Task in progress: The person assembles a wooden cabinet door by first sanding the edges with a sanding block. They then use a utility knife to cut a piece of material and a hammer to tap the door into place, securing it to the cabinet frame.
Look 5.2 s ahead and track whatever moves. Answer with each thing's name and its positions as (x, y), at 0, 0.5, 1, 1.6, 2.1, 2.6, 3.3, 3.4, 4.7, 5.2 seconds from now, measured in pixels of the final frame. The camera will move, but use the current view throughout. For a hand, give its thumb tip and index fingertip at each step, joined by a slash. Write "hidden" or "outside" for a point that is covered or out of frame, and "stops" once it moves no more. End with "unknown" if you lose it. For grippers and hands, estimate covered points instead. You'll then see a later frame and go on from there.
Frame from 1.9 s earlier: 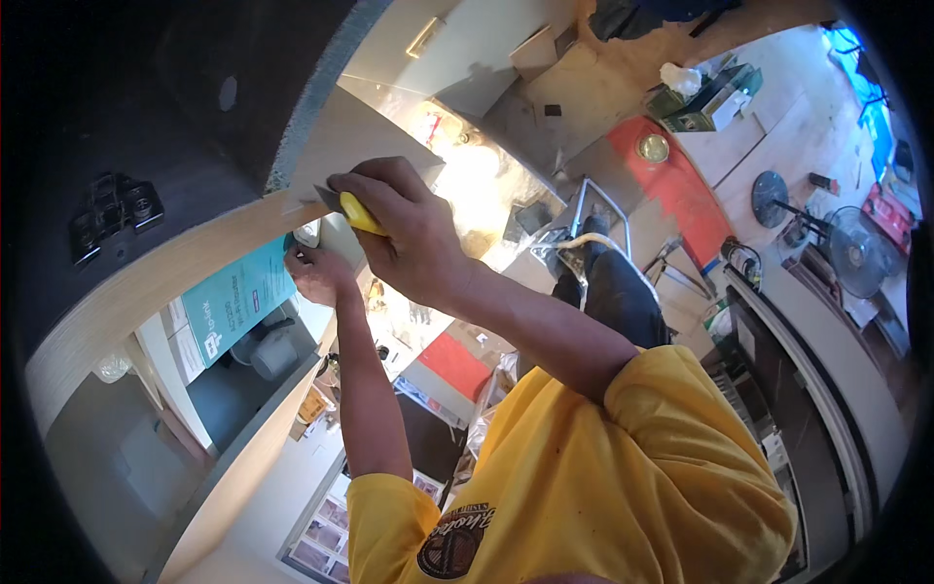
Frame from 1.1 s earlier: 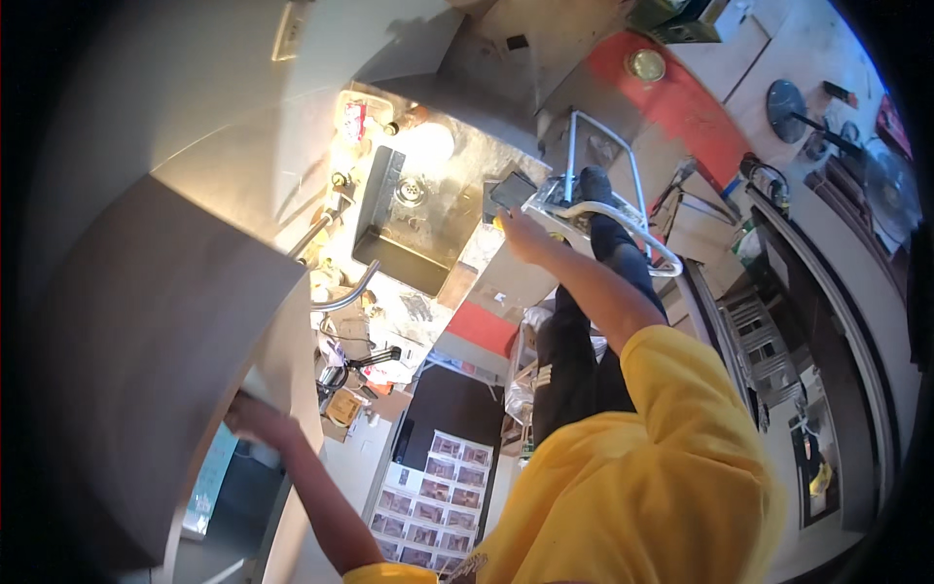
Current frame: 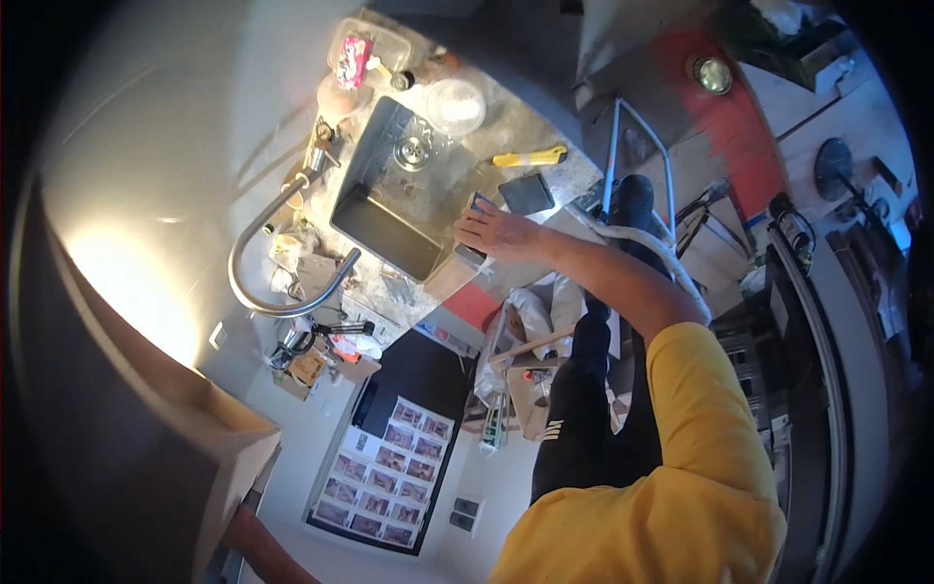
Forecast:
sanding block: (474, 231) (386, 476) hidden hidden hidden hidden hidden hidden hidden outside
left hand: (196, 457)/(183, 457) (186, 409)/(182, 409) (176, 404)/(188, 398) (180, 394)/(178, 380) (175, 402)/(176, 390) (174, 401)/(170, 386) (175, 394)/(170, 381) (176, 394)/(171, 381) (169, 407)/(173, 397) (168, 413)/(166, 403)
right hand: (483, 246)/(461, 234) (348, 531)/(338, 421) unknown

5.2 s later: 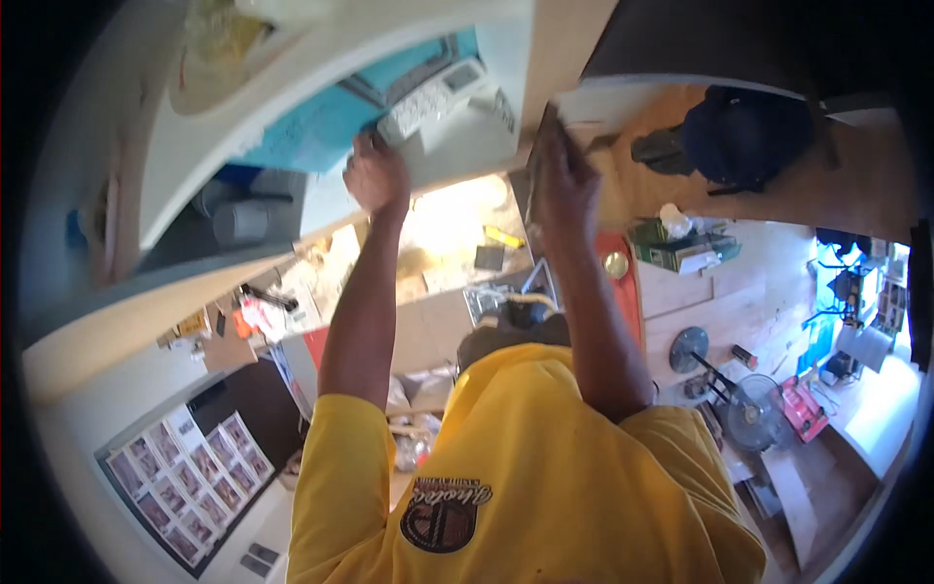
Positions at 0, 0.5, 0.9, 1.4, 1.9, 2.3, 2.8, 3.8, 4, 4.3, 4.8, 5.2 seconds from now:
sanding block: (544, 161) (545, 169) (541, 173) (531, 183) (571, 119) (574, 223) (606, 358) (611, 305) (533, 223) (524, 75) outside hidden
left hand: (376, 139)/(372, 136) (368, 141)/(358, 135) (370, 140)/(355, 134) (372, 141)/(357, 136) (367, 141)/(358, 138) (361, 142)/(349, 138) (535, 110)/(534, 98) (508, 155)/(525, 122) (434, 231)/(417, 208) (500, 345)/(498, 332) (524, 316)/(519, 295) (539, 182)/(495, 136)
right hand: (545, 138)/(544, 127) (546, 141)/(543, 138) (552, 135)/(550, 128) (539, 141)/(539, 134) (542, 130)/(539, 114) (569, 224)/(573, 217) (605, 347)/(605, 351) (611, 293)/(612, 273) (557, 257)/(546, 208) (550, 127)/(500, 83) (670, 16)/outside unknown

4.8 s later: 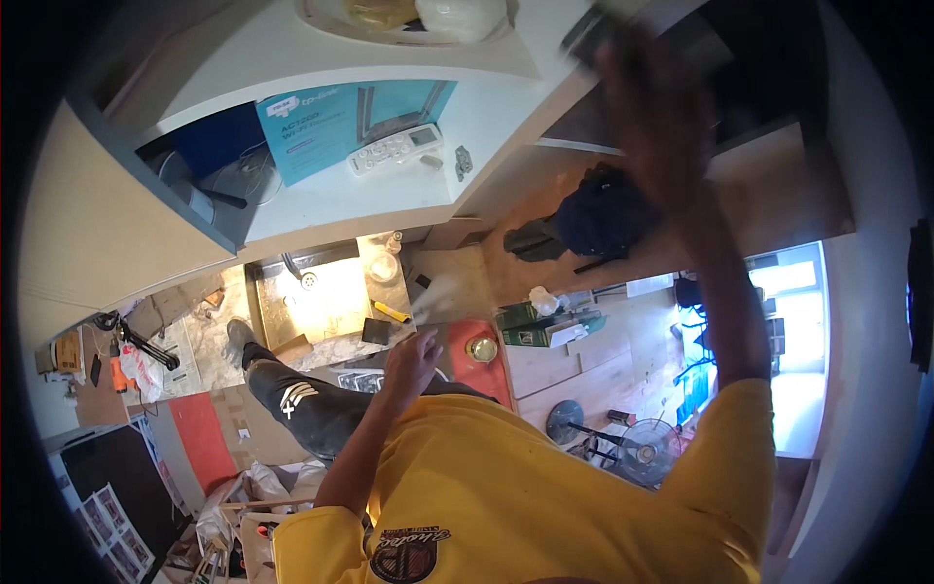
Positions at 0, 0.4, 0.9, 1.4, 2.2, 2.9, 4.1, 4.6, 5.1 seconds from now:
sanding block: (601, 39) outside (640, 63) (622, 136) (647, 79) (570, 142) hidden hidden hidden
left hand: (442, 350)/(435, 331) (475, 218)/(449, 178) (506, 206)/(479, 158) (454, 214)/(453, 195) (599, 31)/outside (617, 17)/outside (403, 200)/(405, 177) (336, 229)/(334, 199) (320, 229)/(315, 190)
right hand: (601, 102)/(588, 54) (663, 31)/outside (709, 10)/outside (600, 134)/(611, 108) (643, 62)/(657, 39) (576, 153)/(585, 135) (581, 92)/(584, 82) unknown

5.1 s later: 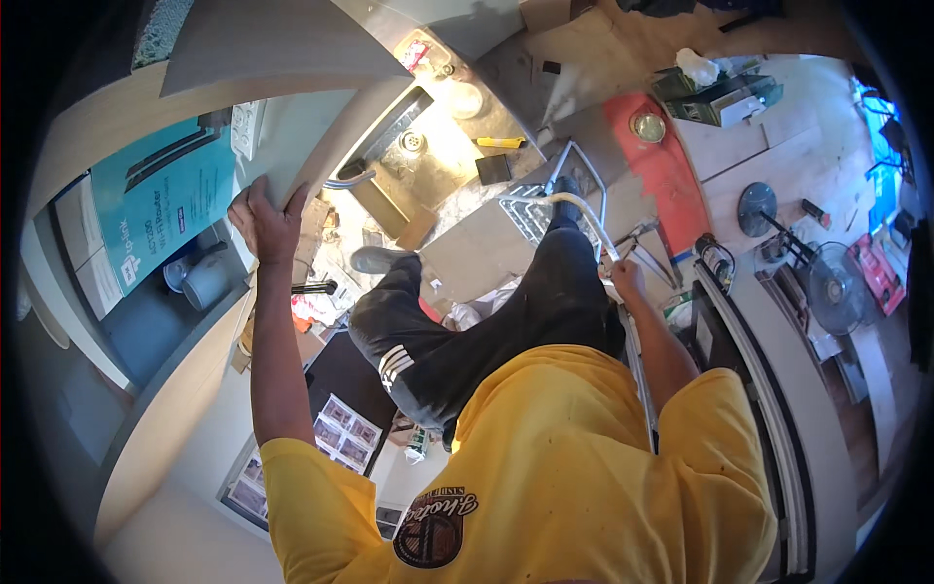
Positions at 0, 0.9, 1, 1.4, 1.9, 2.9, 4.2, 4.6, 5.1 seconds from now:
yellow utility knife: (499, 142) (499, 142) (494, 141) (492, 186) (432, 324) (403, 367) (458, 363) (475, 367) (450, 378)
strip of whitish tape: hidden hidden hidden (499, 175) (449, 283) (432, 330) hidden (487, 332) (484, 346)
left hand: (305, 186)/(260, 175) (258, 206)/(222, 205) (252, 209)/(215, 210) (301, 198)/(285, 189) (442, 297)/(464, 280) (431, 341)/(429, 297) (465, 341)/(483, 314) (467, 333)/(494, 347) (458, 348)/(487, 341)
right hand: (611, 262)/(612, 264) (511, 147)/(506, 143) (510, 149)/(507, 143) (509, 190)/(508, 185) (468, 303)/(462, 291) (444, 339)/(430, 338) (479, 338)/(478, 336) (497, 339)/(496, 336) (483, 348)/(466, 349)

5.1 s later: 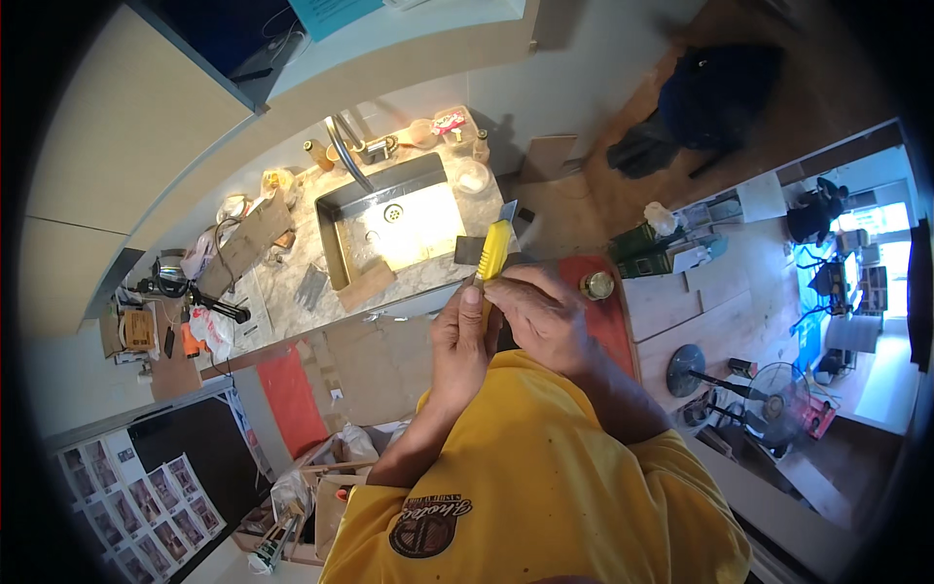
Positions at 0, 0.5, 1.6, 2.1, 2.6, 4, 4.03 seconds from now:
yellow utility knife: (490, 260) (498, 289) (464, 281) (477, 294) (474, 299) (453, 280) (455, 280)
strip of whitish tape: (497, 305) (497, 312) hidden (502, 287) (483, 292) (477, 244) (481, 242)
left hand: (468, 286)/(498, 305) (455, 294)/(501, 304) (485, 269)/(489, 279) (457, 259)/(490, 268) (433, 264)/(468, 272) (424, 270)/(461, 251) (425, 270)/(462, 251)
right hand: (498, 302)/(487, 280) (516, 318)/(517, 313) (491, 312)/(493, 311) (505, 290)/(500, 303) (499, 287)/(498, 297) (480, 292)/(471, 276) (482, 291)/(472, 274)

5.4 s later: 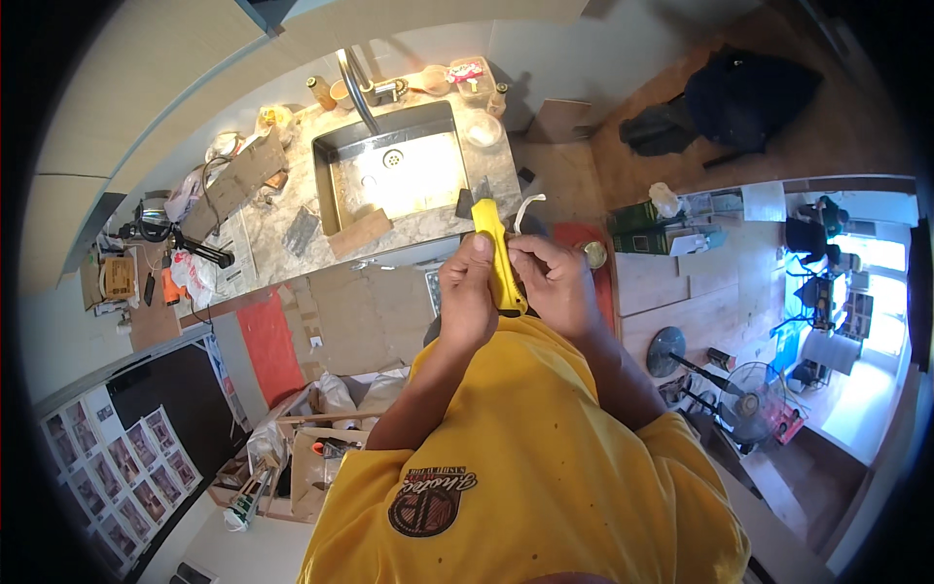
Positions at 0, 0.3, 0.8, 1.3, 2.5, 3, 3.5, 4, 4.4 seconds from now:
yellow utility knife: (496, 253) (493, 251) (487, 258) (484, 260) (452, 261) (446, 256) (444, 261) (473, 271) (454, 264)
strip of whitish tape: (525, 209) (521, 214) (522, 224) (517, 223) (560, 233) (518, 272) (503, 284) (481, 286) (495, 259)
left hand: (479, 238)/(506, 233) (472, 236)/(504, 232) (459, 234)/(499, 239) (456, 235)/(497, 240) (426, 239)/(467, 227) (424, 235)/(452, 224) (428, 239)/(452, 237) (466, 256)/(487, 260) (480, 269)/(475, 266)
right hand: (512, 253)/(509, 240) (511, 260)/(507, 246) (505, 268)/(499, 257) (503, 271)/(500, 259) (557, 241)/(566, 247) (521, 291)/(528, 292) (500, 303)/(508, 302) (488, 297)/(488, 303) (485, 280)/(483, 286)

